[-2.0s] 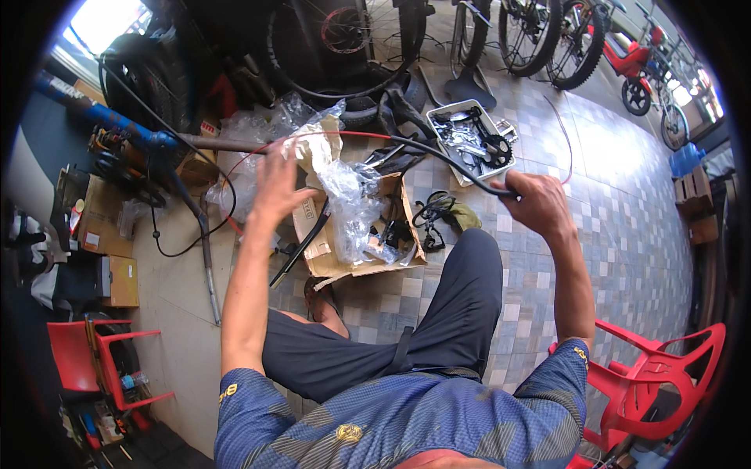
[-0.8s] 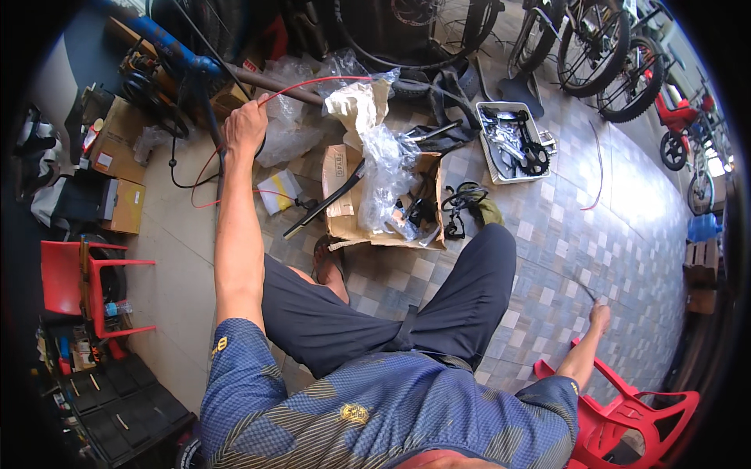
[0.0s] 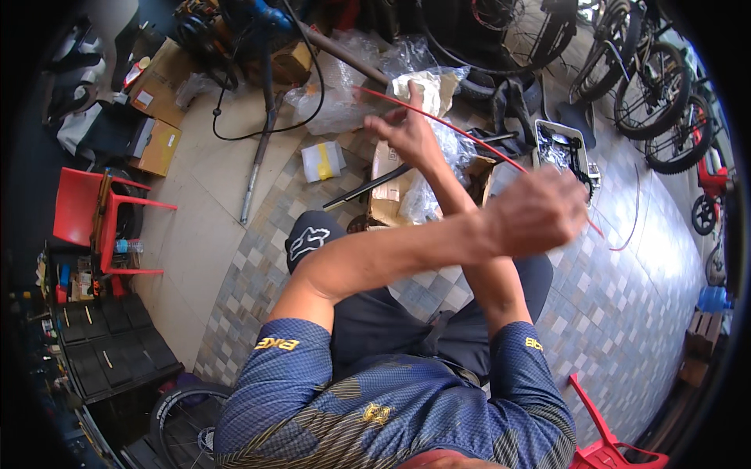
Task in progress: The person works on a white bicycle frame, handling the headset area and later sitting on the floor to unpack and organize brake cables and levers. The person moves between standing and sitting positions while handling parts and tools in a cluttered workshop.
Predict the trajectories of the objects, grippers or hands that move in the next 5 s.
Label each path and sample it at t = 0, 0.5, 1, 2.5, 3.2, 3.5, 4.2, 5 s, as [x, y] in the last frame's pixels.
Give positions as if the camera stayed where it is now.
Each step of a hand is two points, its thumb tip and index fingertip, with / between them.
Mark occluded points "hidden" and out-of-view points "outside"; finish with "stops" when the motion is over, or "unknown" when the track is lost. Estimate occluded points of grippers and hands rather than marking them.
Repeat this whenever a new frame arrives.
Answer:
red cable housing: [469, 137] [540, 116] outside [582, 188] [566, 214] [570, 234] [576, 232] [617, 261]
black cable lever: hidden hidden [363, 137] [483, 203] [461, 241] [463, 243] [474, 231] [506, 249]
small black clamp piece: hidden hidden hidden hidden hidden hidden [364, 126] [450, 223]
left hand: [560, 214]/[559, 206] [456, 70]/[451, 46] [351, 142]/[343, 110] [472, 214]/[453, 192] [333, 150]/[332, 147] [344, 153]/[341, 149] [359, 122]/[367, 126] [445, 230]/[453, 217]
right hand: [366, 131]/[406, 90] [443, 33]/[404, 43] outside [481, 210]/[497, 201] [480, 245]/[489, 239] [484, 251]/[489, 244] [492, 241]/[500, 232] [528, 255]/[536, 250]

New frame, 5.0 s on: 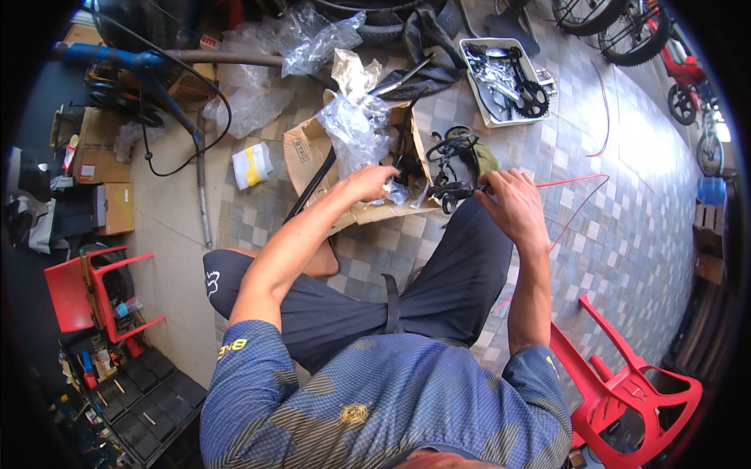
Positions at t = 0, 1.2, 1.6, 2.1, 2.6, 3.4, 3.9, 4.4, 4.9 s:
red cable housing: [593, 178] [540, 163] [539, 185] [509, 332] [509, 332] [606, 213] [601, 269] [504, 304] [545, 252]
black cable lever: [453, 193] [387, 206] [391, 203] [308, 172] [158, 197] [401, 147] [299, 85] [224, 97] [278, 85]
thin steel inner cable: hidden hidden hidden [442, 167] [407, 208] [443, 144] [455, 84] [284, 93] [352, 102]
left hand: [390, 187]/[396, 170] [380, 218]/[384, 182] [376, 218]/[395, 196] [301, 182]/[311, 166] [160, 200]/[154, 189] [424, 146]/[424, 137] [318, 68]/[316, 85] [217, 69]/[223, 84] [304, 74]/[281, 67]
right hand: [480, 194]/[489, 185] [407, 213]/[410, 199] [421, 209]/[420, 202] [556, 185]/[554, 180] [648, 246]/[647, 243] [463, 152]/[468, 143] [570, 140]/[574, 139] [647, 234]/[648, 235] unknown

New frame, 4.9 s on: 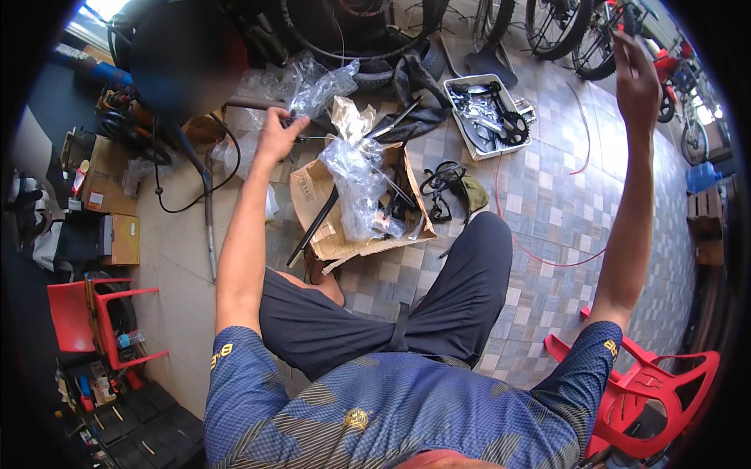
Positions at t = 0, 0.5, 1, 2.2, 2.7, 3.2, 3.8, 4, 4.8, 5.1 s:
red cable housing: [534, 258] [527, 260] [524, 262] [466, 134] [403, 90] stops
black cable lever: [289, 127] [302, 139] [297, 163] [371, 231] [353, 236] [353, 236] hidden hidden hidden hidden
left hand: [310, 117]/[289, 111] [316, 134]/[293, 118] [309, 156]/[289, 151] [369, 222]/[361, 218] [256, 214]/[249, 214] [206, 195]/[206, 194] [200, 341]/[220, 347] [237, 394]/[257, 400] [189, 397]/[195, 382] [210, 428]/[219, 414]
right hand: [621, 48]/[621, 36] [433, 93]/[422, 64] [548, 221]/[564, 217] [451, 172]/[458, 164] [323, 99]/[317, 86] [230, 157]/[231, 145] [180, 354]/[220, 348] [182, 410]/[244, 416] outside outside

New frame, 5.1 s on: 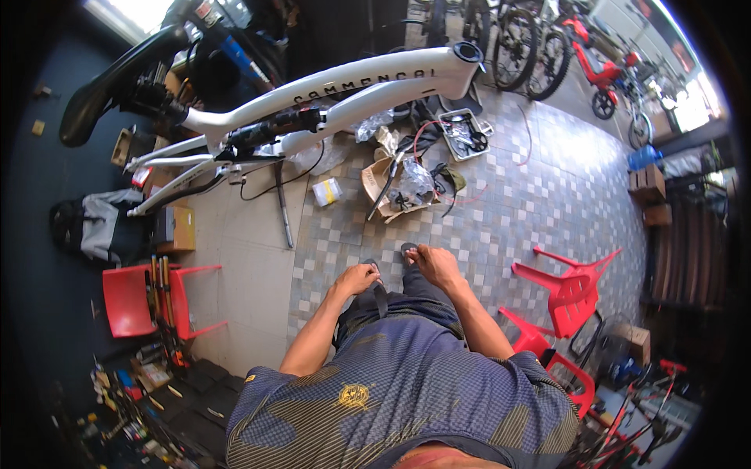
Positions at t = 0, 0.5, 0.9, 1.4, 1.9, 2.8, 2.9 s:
left hand: [377, 274]/[373, 274] [352, 285]/[346, 286] [375, 306]/[373, 311] [367, 294]/[365, 297] [373, 293]/[371, 297] [370, 302]/[366, 304] [370, 302]/[366, 304]
right hand: [411, 255]/[419, 258] [393, 215]/[390, 210] [382, 258]/[368, 257] [391, 232]/[395, 225] [397, 233]/[388, 224] [384, 234]/[379, 225] [383, 233]/[378, 225]

